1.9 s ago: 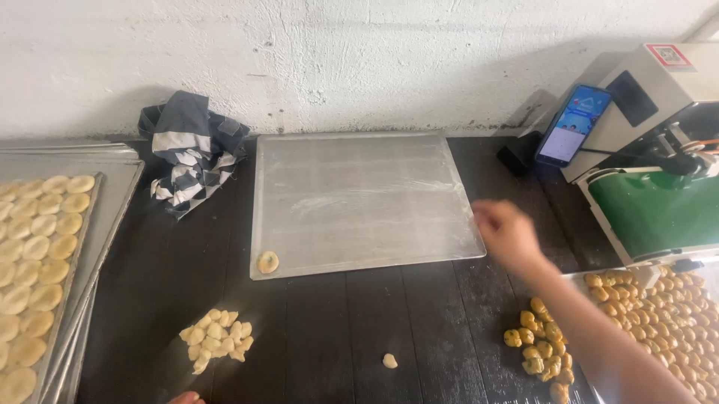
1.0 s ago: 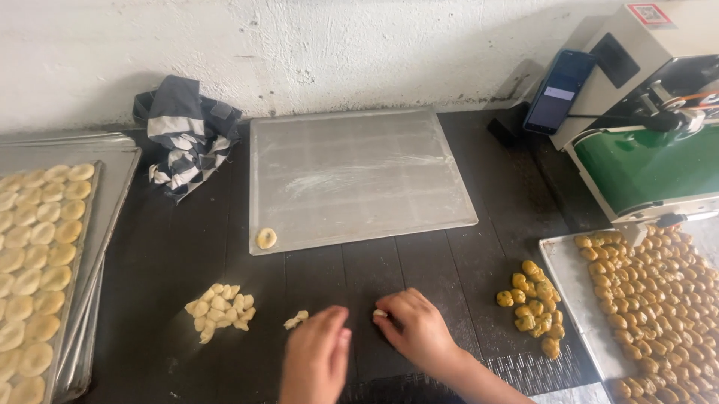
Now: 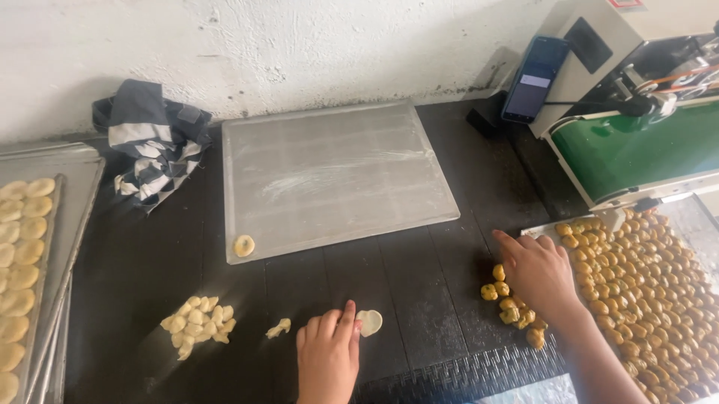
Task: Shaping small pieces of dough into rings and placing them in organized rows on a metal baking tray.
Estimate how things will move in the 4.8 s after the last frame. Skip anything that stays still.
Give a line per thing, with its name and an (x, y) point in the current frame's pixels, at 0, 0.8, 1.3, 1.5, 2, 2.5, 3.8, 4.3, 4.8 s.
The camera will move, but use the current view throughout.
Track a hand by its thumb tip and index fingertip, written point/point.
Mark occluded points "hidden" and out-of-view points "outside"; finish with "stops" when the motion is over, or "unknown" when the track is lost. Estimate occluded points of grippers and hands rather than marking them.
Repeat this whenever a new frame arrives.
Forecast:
pale dough piece: (368, 322) (365, 323) (369, 332) (374, 329) (366, 325) (366, 331) (361, 328) (365, 337) (361, 343)
small dough scrap: (279, 328) (279, 328) (279, 328) (279, 328) (279, 328) (279, 328) (279, 328) (288, 326) (295, 326)
left hand: (359, 328)/(355, 309) (360, 311)/(357, 317) (366, 335)/(369, 323) (366, 332)/(369, 319) (369, 328)/(367, 309) (368, 342)/(361, 318) (364, 340)/(364, 334) (287, 344)/(284, 319) (298, 331)/(296, 318)
right hand: (508, 257)/(500, 239) (370, 326)/(370, 319) (375, 329)/(371, 323) (376, 333)/(367, 315) (373, 325)/(366, 319) (381, 331)/(376, 309) (366, 337)/(369, 335) (363, 338)/(365, 314) (366, 336)/(369, 334)

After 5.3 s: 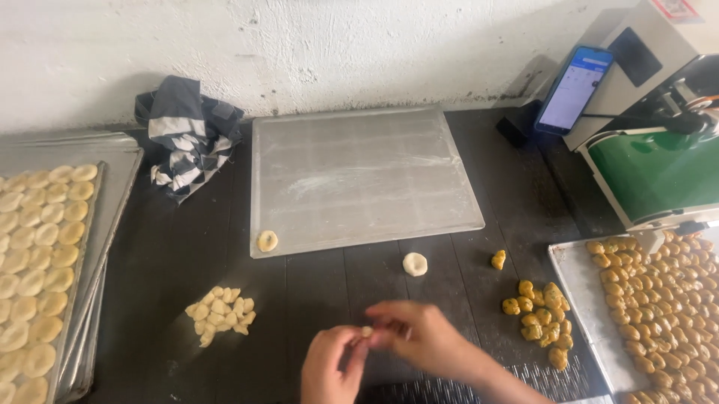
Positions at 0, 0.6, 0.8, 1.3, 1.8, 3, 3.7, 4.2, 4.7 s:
small dough scrap: (366, 332) (388, 341) (394, 348) (395, 336) (395, 325) (420, 280) stops
pale dough piece: hidden hidden hidden hidden (195, 350) (385, 359) (397, 345) (398, 337) (385, 335)
pale dough piece: hidden hidden hidden hidden hidden hidden hidden (209, 325) (305, 350)
left hand: (368, 343)/(365, 334) (386, 354)/(387, 344) (388, 366)/(386, 355) (310, 339)/(309, 328) (211, 347)/(203, 336) (374, 368)/(378, 368) (226, 342)/(212, 335) (214, 328)/(213, 319) (310, 350)/(316, 343)
right hand: (374, 333)/(370, 314) (379, 351)/(369, 332) (385, 357)/(375, 357) (408, 347)/(393, 354) (392, 333)/(383, 320) (376, 368)/(368, 362) (390, 354)/(391, 343) (398, 345)/(389, 331) (387, 341)/(384, 329)

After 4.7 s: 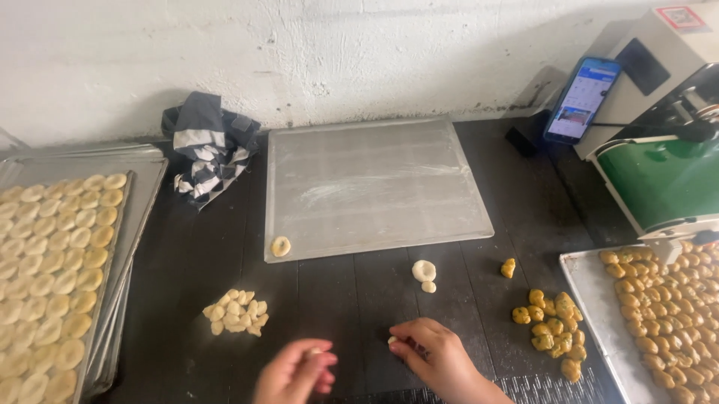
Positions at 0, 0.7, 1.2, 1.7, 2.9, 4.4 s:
pale dough piece: (393, 340) (397, 345) (395, 348) (396, 346) (393, 350) (463, 266)
pale dough piece: (315, 352) (326, 318) (326, 318) (326, 318) (326, 318) (389, 335)
yellow filling ball: (508, 268) (508, 268) (454, 296) (399, 342) hidden hidden
left hand: (320, 353)/(326, 347) (407, 389)/(395, 338) (390, 351)/(387, 336) (386, 358)/(387, 352) (398, 369)/(400, 354) (383, 342)/(384, 324)
right hand: (395, 346)/(392, 334) (415, 359)/(410, 326) (457, 302)/(451, 292) (399, 347)/(390, 336) (400, 352)/(395, 348) (409, 336)/(400, 323)

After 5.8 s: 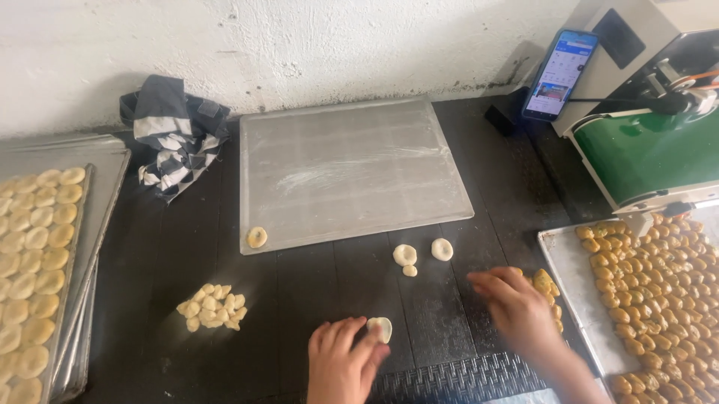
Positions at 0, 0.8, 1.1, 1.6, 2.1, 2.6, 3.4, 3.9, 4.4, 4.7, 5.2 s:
pale dough piece: (380, 329) (377, 336) (377, 327) (377, 329) (376, 343) (378, 342) (362, 259) stops
small clump of dough pieces: hidden hidden hidden hidden hidden hidden hidden hidden hidden (195, 318) (243, 340)
heap of yellow filling balls: (547, 292) (547, 292) (547, 292) (547, 292) (547, 292) (547, 292) (547, 292) (519, 296) (523, 308) (514, 305) (506, 295)
left hand: (384, 346)/(380, 324) (373, 338)/(377, 328) (372, 340)/(371, 319) (378, 338)/(376, 328) (370, 342)/(374, 338) (297, 342)/(301, 330) (244, 326)/(219, 310) (214, 332)/(218, 310) (200, 301)/(193, 287) (210, 315)/(189, 315) (247, 345)/(241, 325)
right hand: (479, 294)/(468, 280) (380, 336)/(379, 330) (382, 333)/(374, 317) (380, 344)/(371, 333) (386, 341)/(382, 329) (379, 341)/(371, 323) (381, 297)/(384, 289) (501, 297)/(511, 274) (498, 320)/(520, 275) (496, 308)/(507, 283) (435, 293)/(435, 287)

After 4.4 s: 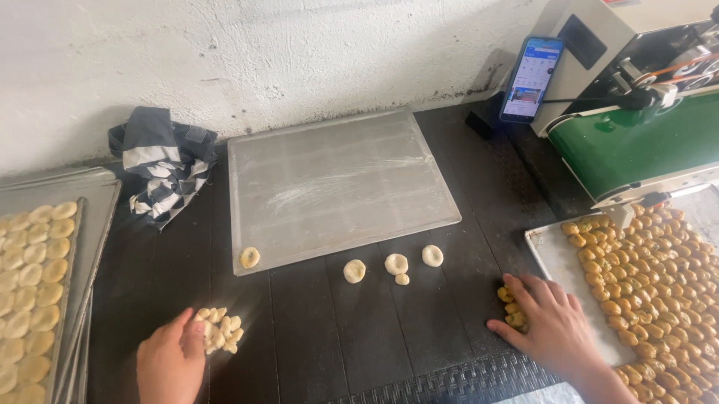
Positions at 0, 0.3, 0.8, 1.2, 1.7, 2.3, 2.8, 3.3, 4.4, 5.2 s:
small clump of dough pieces: hidden (193, 344) (241, 362) (347, 352) (285, 323) stops
pale dough piece: hidden hidden hidden (366, 335) (385, 319) (386, 341) (389, 354) (409, 336) (389, 324) (389, 324)
small dough scrap: hidden hidden hidden hidden hidden (367, 341) hidden hidden (322, 307) (322, 307)
heap of yellow filling balls: (513, 307) (505, 305) (493, 296) stops
left hand: (196, 326)/(189, 313) (207, 339)/(186, 342) (245, 366)/(238, 348) (348, 359)/(350, 342) (352, 361)/(351, 336) (364, 350)/(365, 332) (383, 367)/(381, 362) (327, 355)/(337, 331) (336, 346)/(341, 344) (337, 347)/(342, 345)
right hand: (492, 322)/(509, 275) (489, 310)/(498, 285) (426, 300)/(426, 294) (371, 335)/(368, 333) (387, 330)/(377, 310) (381, 348)/(375, 340) (378, 366)/(378, 359) (403, 342)/(386, 329) (502, 146)/(524, 114) (499, 146)/(523, 111)

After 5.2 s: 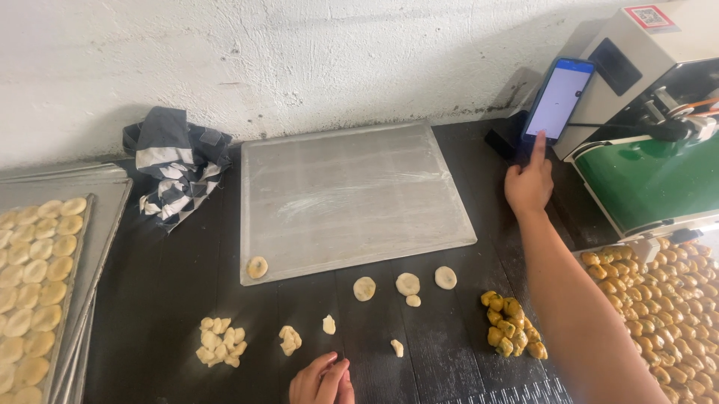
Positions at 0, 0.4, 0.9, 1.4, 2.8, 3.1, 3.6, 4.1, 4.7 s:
pale dough piece: (398, 348) (398, 348) (410, 348) (382, 359) (391, 359) (390, 361) (384, 360) (392, 372) (392, 348)
left hand: (341, 367)/(347, 365) (378, 370)/(373, 344) (406, 356)/(405, 357) (381, 381)/(381, 356) (385, 374)/(385, 358) (383, 364)/(382, 355) (380, 355)/(380, 357) (384, 374)/(389, 360) (398, 364)/(391, 343)
right hand: (520, 166)/(547, 133) (519, 171)/(554, 143) (419, 357)/(413, 339) (385, 369)/(386, 360) (493, 310)/(495, 299) (503, 289)/(494, 271) (388, 373)/(388, 363) (394, 370)/(392, 365) (395, 342)/(389, 348)

